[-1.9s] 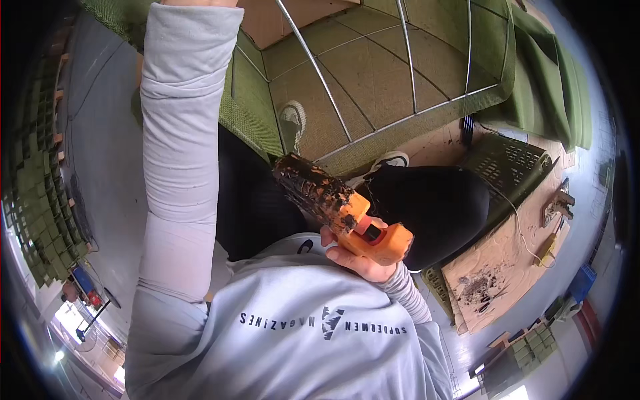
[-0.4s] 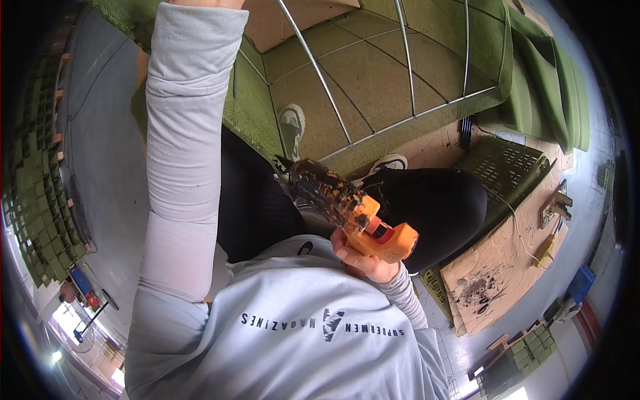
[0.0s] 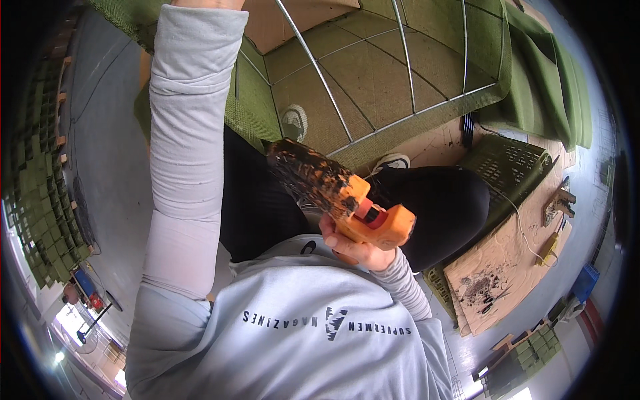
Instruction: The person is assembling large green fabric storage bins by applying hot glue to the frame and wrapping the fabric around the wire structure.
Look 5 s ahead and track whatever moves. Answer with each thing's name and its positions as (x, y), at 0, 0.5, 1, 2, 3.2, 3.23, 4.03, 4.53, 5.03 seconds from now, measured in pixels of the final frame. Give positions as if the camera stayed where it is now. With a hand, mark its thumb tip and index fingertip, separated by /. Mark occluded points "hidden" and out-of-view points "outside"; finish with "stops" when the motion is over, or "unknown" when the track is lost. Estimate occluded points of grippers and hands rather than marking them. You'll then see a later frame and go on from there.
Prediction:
orange hot glue gun: (340, 198) (334, 185) (335, 188) (378, 219) (414, 209) (417, 208) (437, 203) (451, 197) (444, 197)
right hand: (324, 244)/(325, 230) (315, 236)/(310, 217) (316, 239)/(310, 217) (365, 263)/(362, 244) (390, 247)/(390, 224) (394, 246)/(393, 222) (416, 227)/(410, 212) (431, 213)/(424, 205) (421, 217)/(424, 202)

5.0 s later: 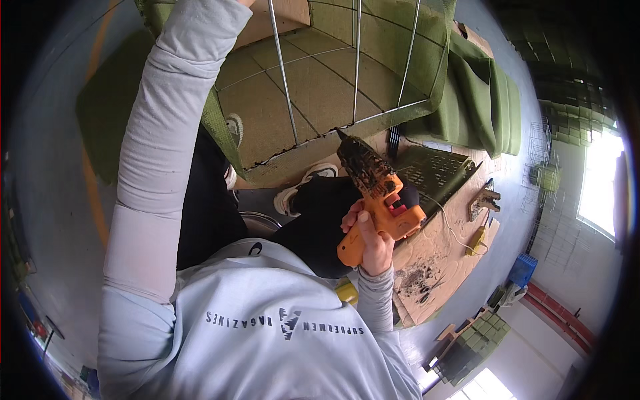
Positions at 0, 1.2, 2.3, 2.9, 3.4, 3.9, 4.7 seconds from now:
orange hot glue gun: (378, 195) (359, 204) (415, 173) (425, 167) (435, 160) (445, 157) (448, 156)
right hand: (359, 213)/(360, 200) (341, 229)/(341, 212) (399, 185)/(396, 181) (408, 174)/(404, 173) (419, 167)/(415, 163) (429, 161)/(426, 156) (435, 160)/(432, 152)

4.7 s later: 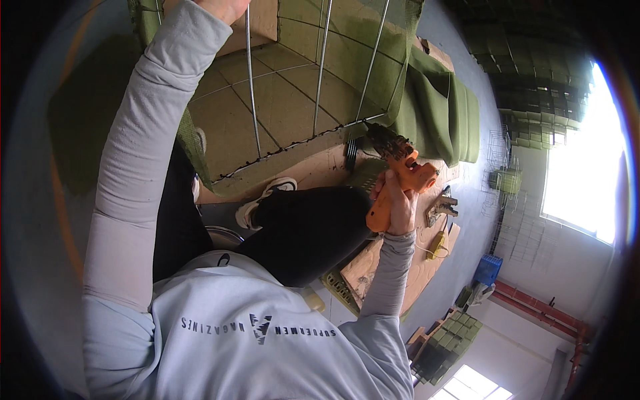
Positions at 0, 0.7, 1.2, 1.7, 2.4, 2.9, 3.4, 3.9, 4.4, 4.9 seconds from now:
orange hot glue gun: (403, 167) (434, 202) (403, 176) (396, 169) (395, 170) (393, 167) (389, 171) (410, 185) (418, 273) (419, 248)
green fabric bin with wire frame: (272, 80) (273, 72) (268, 67) (269, 71) (269, 70) (267, 70) (268, 71) (280, 73) (243, 38) (261, 44)
right hand: (390, 171)/(388, 164) (435, 218)/(418, 199) (396, 186)/(389, 171) (387, 179)/(380, 169) (383, 179)/(377, 169) (382, 178)/(377, 169) (376, 184)/(374, 173) (397, 197)/(393, 187) (418, 272)/(415, 266) (421, 247)/(416, 238)

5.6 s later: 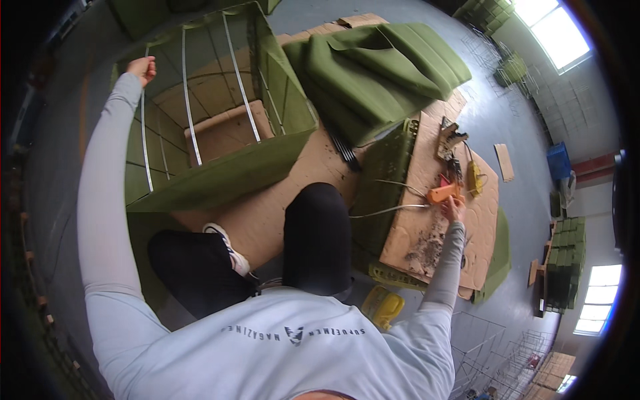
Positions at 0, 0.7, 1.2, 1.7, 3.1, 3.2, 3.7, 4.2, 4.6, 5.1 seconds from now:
green fabric bin with wire frame: (212, 115) (209, 117) (205, 119) (205, 119) (200, 109) (201, 108) (197, 112) (198, 112) (194, 115) (199, 111)
right hand: (445, 193)/(443, 196) (402, 318)/(392, 330) (384, 320)/(373, 332) (334, 170)/(324, 162) (237, 123)/(231, 122) (236, 120)/(229, 118) (249, 120)/(245, 115) (246, 123)/(245, 116) (252, 102)/(249, 96) (272, 110)/(269, 104)

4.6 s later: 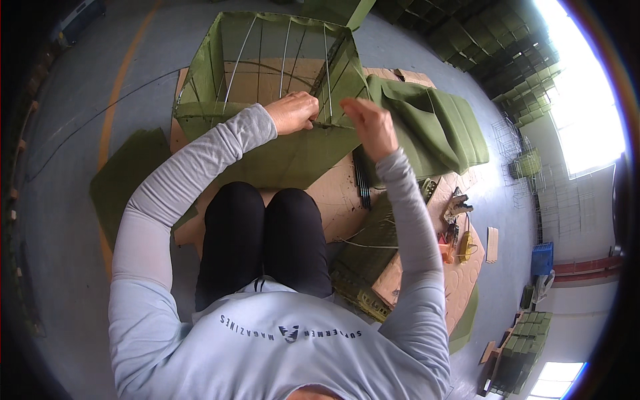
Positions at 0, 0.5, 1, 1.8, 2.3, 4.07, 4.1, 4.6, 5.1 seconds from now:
green fabric bin with wire frame: (270, 99) (275, 98) (276, 96) (278, 95) (281, 97) (289, 97) (293, 96) (302, 97) (302, 96)
left hand: (309, 129)/(308, 120) (305, 125)/(300, 120) (261, 130)/(266, 114) (269, 132)/(269, 109) (297, 110)/(266, 118) (297, 116)/(291, 114) (305, 110)/(298, 109) (269, 127)/(274, 114) (280, 119)/(280, 113)
right hand: (343, 116)/(342, 110) (350, 130)/(349, 124) (282, 134)/(290, 111) (291, 136)/(301, 110) (291, 112)/(300, 121) (318, 118)/(319, 114) (324, 113)/(326, 109) (310, 126)/(306, 114) (296, 114)/(297, 108)

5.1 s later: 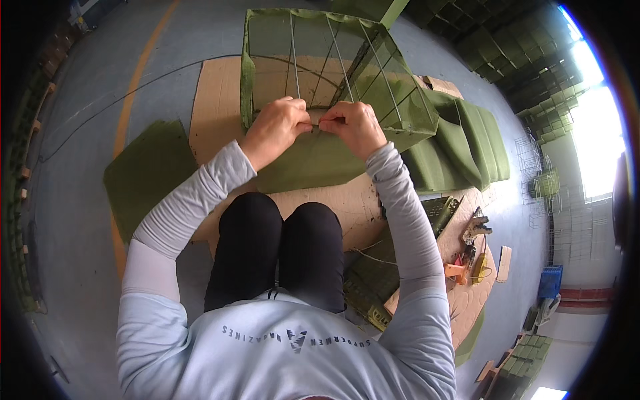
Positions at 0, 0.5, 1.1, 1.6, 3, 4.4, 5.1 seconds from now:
green fabric bin with wire frame: (328, 100) (330, 106) (329, 101) (330, 102) (328, 106) (340, 112) (348, 117)
left hand: (306, 126)/(306, 120) (286, 127)/(288, 119) (288, 127)/(285, 125) (291, 129)/(292, 122) (275, 147)/(283, 131) (343, 143)/(307, 140) (360, 160)/(351, 147)
right hand: (323, 123)/(325, 116) (317, 126)/(314, 115) (314, 129)/(314, 120) (331, 127)/(328, 118) (290, 152)/(293, 138) (326, 151)/(334, 160) (334, 165)/(354, 151)

